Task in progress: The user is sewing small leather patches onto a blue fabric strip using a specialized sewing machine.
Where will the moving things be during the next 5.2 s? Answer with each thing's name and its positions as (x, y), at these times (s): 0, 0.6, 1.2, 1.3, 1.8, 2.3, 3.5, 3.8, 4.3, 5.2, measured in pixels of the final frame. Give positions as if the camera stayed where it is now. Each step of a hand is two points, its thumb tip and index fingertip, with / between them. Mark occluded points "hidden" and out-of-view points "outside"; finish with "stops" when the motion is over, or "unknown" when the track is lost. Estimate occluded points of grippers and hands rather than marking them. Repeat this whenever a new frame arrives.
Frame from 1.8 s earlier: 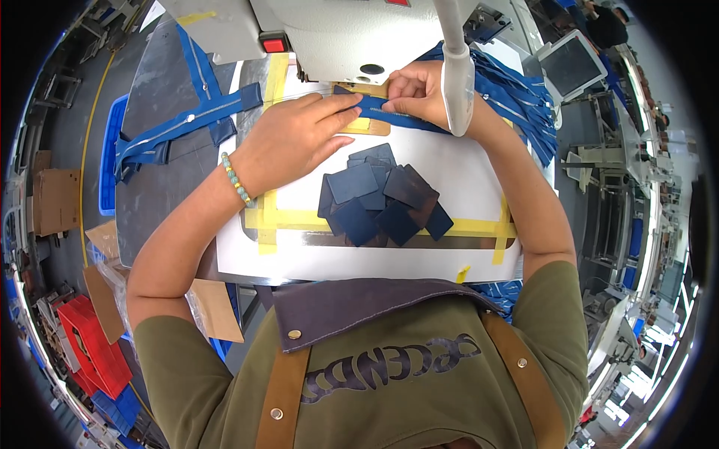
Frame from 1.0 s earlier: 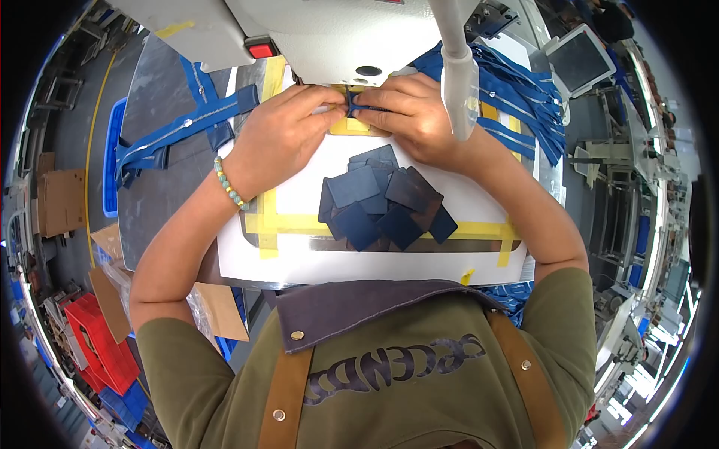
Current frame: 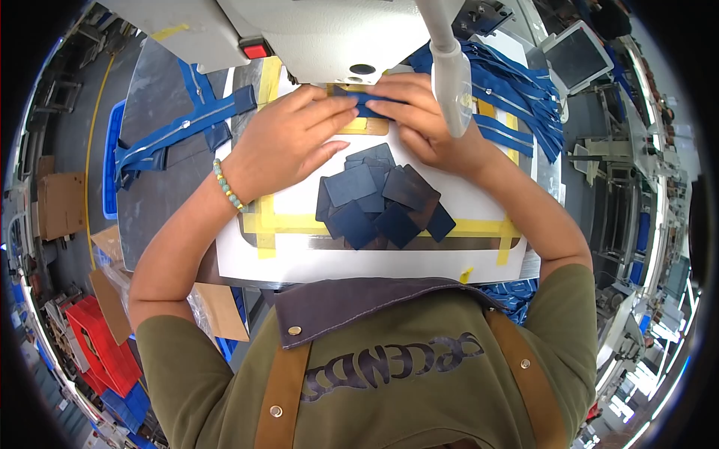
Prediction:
blue zipper strip: (485, 128) (412, 108) (435, 112) (435, 114) (399, 107) (422, 109) (493, 128) (491, 127) (492, 131) (495, 134)
navy leather patch: (346, 94) (342, 91) (343, 90) (344, 90) (344, 91) (345, 93) (352, 100) stops
yellow hinged clamp frame: (364, 85) (364, 85) (367, 86) (377, 110) (367, 117) stops
left hand: (335, 140)/(353, 112) (338, 143)/(358, 112) (341, 139)/(355, 110) (342, 139)/(354, 112) (342, 140)/(351, 112) (343, 137)/(356, 112) (327, 161)/(340, 108) (332, 159)/(353, 111) (346, 148)/(355, 112) (345, 139)/(353, 112)
right hand: (401, 119)/(376, 108) (419, 115)/(401, 99) (436, 72)/(408, 46) (436, 85)/(414, 71) (416, 123)/(402, 114) (417, 121)/(402, 111) (405, 130)/(361, 111) (398, 131)/(368, 117) (396, 129)/(372, 115) (410, 130)/(377, 113)

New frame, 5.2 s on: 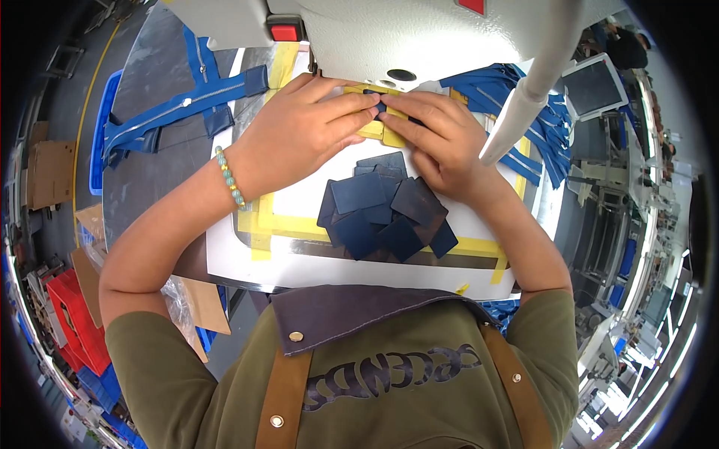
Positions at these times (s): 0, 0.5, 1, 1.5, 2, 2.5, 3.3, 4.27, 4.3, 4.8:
blue zipper strip: (512, 159) (509, 157) (506, 155) (514, 160) (514, 160) (513, 156) (517, 160) (515, 153) (516, 154) (520, 172)
navy leather patch: (375, 102) (377, 104) (378, 104) (377, 105) (376, 105) (377, 102) (368, 103) (380, 118) stops
left hand: (357, 141)/(369, 113) (340, 142)/(362, 116) (332, 144)/(363, 119) (340, 138)/(364, 119) (338, 158)/(363, 125) (339, 153)/(365, 120) (336, 160)/(353, 118) (314, 96)/(309, 79) (313, 94)/(308, 77) (330, 118)/(332, 92)
right hand: (425, 140)/(394, 118) (414, 139)/(389, 120) (413, 141)/(380, 119) (432, 149)/(400, 125) (434, 156)/(402, 127) (435, 152)/(404, 125) (428, 150)/(399, 125) (436, 138)/(415, 111) (435, 137)/(416, 109) (430, 126)/(421, 114)

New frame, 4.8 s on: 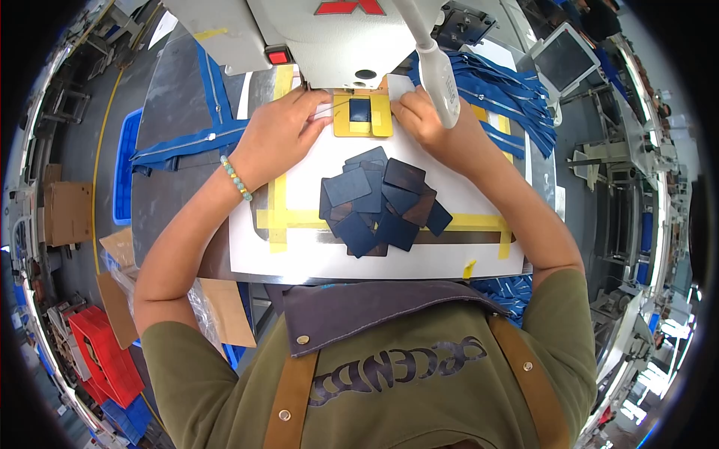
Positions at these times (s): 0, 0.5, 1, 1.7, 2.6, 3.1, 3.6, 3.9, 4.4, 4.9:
blue zipper strip: (497, 138) (391, 145) (412, 128) (416, 118) (202, 128) (177, 138) (177, 138) (177, 124) (201, 120) (201, 120)
blue zipper strip: (197, 141) (197, 141) (197, 141) (197, 141) (197, 141) (197, 141) (188, 135) (167, 153) stops
blue zipper strip: (215, 90) (215, 90) (215, 90) (215, 90) (215, 90) (215, 90) (173, 122) hidden hidden hidden
navy leather patch: (359, 110) (367, 134) (362, 129) (365, 115) (252, 118) (252, 118) (252, 118) (255, 120) (264, 126) (264, 126)
left hand: (325, 120)/(324, 100) (327, 141)/(339, 112) (367, 142)/(372, 118) (361, 119)/(361, 127) (181, 122)/(188, 102) (247, 136)/(237, 88) (201, 121)/(183, 91) (248, 136)/(248, 118) (352, 175)/(350, 147) (380, 183)/(379, 172)
right hand: (410, 117)/(400, 108) (415, 157)/(411, 145) (408, 117)/(398, 125) (411, 107)/(396, 107) (439, 279)/(415, 258) (473, 246)/(474, 239) (434, 222)/(418, 175) (438, 205)/(419, 177) (424, 165)/(411, 156) (414, 166)/(410, 182)

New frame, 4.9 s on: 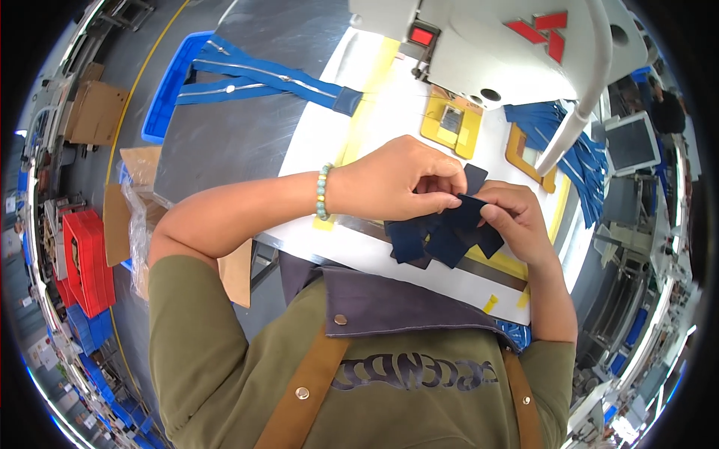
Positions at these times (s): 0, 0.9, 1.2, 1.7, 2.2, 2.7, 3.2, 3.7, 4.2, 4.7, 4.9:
navy leather patch: (470, 207) (452, 174) (452, 150) (450, 115) (435, 116) (431, 130) (369, 76) (433, 137) (446, 113) (450, 119) (449, 122)
yellow hinged clamp frame: (469, 131) (469, 131) (475, 134) (477, 118) (470, 114) (474, 101) stops
left hand: (449, 209)/(451, 197) (437, 170)/(453, 157) (433, 170)/(461, 168) (418, 123)/(440, 115) (408, 119)/(423, 108) (416, 125)/(416, 119) (352, 70)/(354, 64) (390, 127)/(420, 122) (408, 124)/(439, 118) (420, 126)/(431, 122) (418, 130)/(431, 124)
right hand: (486, 205)/(473, 217) (471, 194)/(475, 161) (475, 186)/(479, 167) (477, 147)/(478, 138) (471, 151)/(461, 135) (455, 164)/(446, 134) (457, 158)/(448, 134) (468, 148)/(468, 125) (468, 150)/(470, 128) (462, 158)/(452, 133) (460, 157)/(452, 134)

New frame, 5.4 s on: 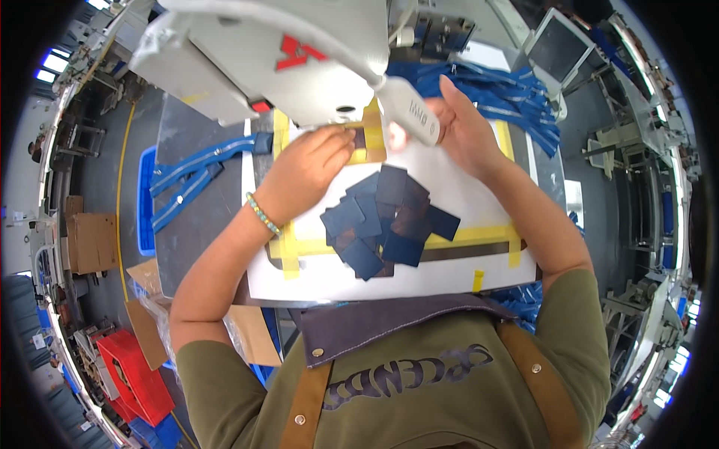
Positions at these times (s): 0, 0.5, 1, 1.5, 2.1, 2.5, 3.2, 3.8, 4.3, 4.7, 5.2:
white gooseneck lamp: (408, 110) (402, 154) (371, 139) (348, 103) (376, 105) stops
left hand: (337, 161)/(347, 148) (251, 95)/(157, 34) (214, 84)/(149, 11) (244, 85)/outside (343, 190)/(349, 176) (326, 162)/(337, 147) (333, 163)/(344, 146) (333, 168)/(341, 153) (339, 170)/(341, 156) (340, 165)/(341, 153) (335, 167)/(336, 159)
right hand: (436, 91)/(395, 121) (416, 127)/(411, 185) (389, 105)/(402, 153) (384, 81)/(402, 107) (431, 141)/(423, 136) (398, 157)/(367, 145) (387, 157)/(354, 150) (387, 157)/(355, 152) (394, 148)/(369, 137) (485, 93)/(481, 83) (500, 86)/(503, 84)

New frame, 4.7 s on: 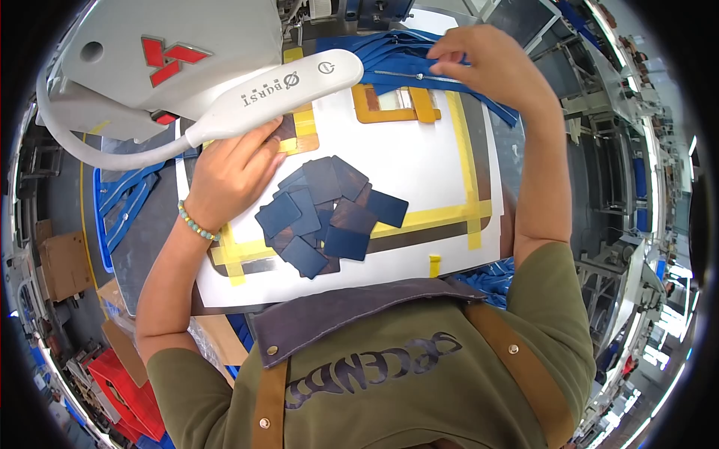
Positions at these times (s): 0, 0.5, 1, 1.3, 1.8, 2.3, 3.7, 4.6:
blue zipper strip: (463, 62) (458, 59) (363, 115) (359, 115) (384, 114) (376, 114) (350, 110) (415, 112)
navy leather patch: (284, 127) (281, 127) (276, 120) (275, 118) (278, 113) (274, 115) (277, 118) (282, 129)
left hand: (276, 154)/(274, 141) (268, 158)/(265, 151) (283, 164)/(288, 138) (291, 166)/(292, 132) (288, 160)/(290, 131) (294, 158)/(286, 136) (292, 165)/(296, 141) (273, 184)/(268, 136)
right hand: (438, 61)/(433, 51) (454, 51)/(457, 50) (332, 110)/(332, 106) (332, 113)/(332, 104) (438, 89)/(434, 81) (341, 69)/(312, 42) (354, 128)/(334, 124) (335, 140)/(296, 135)

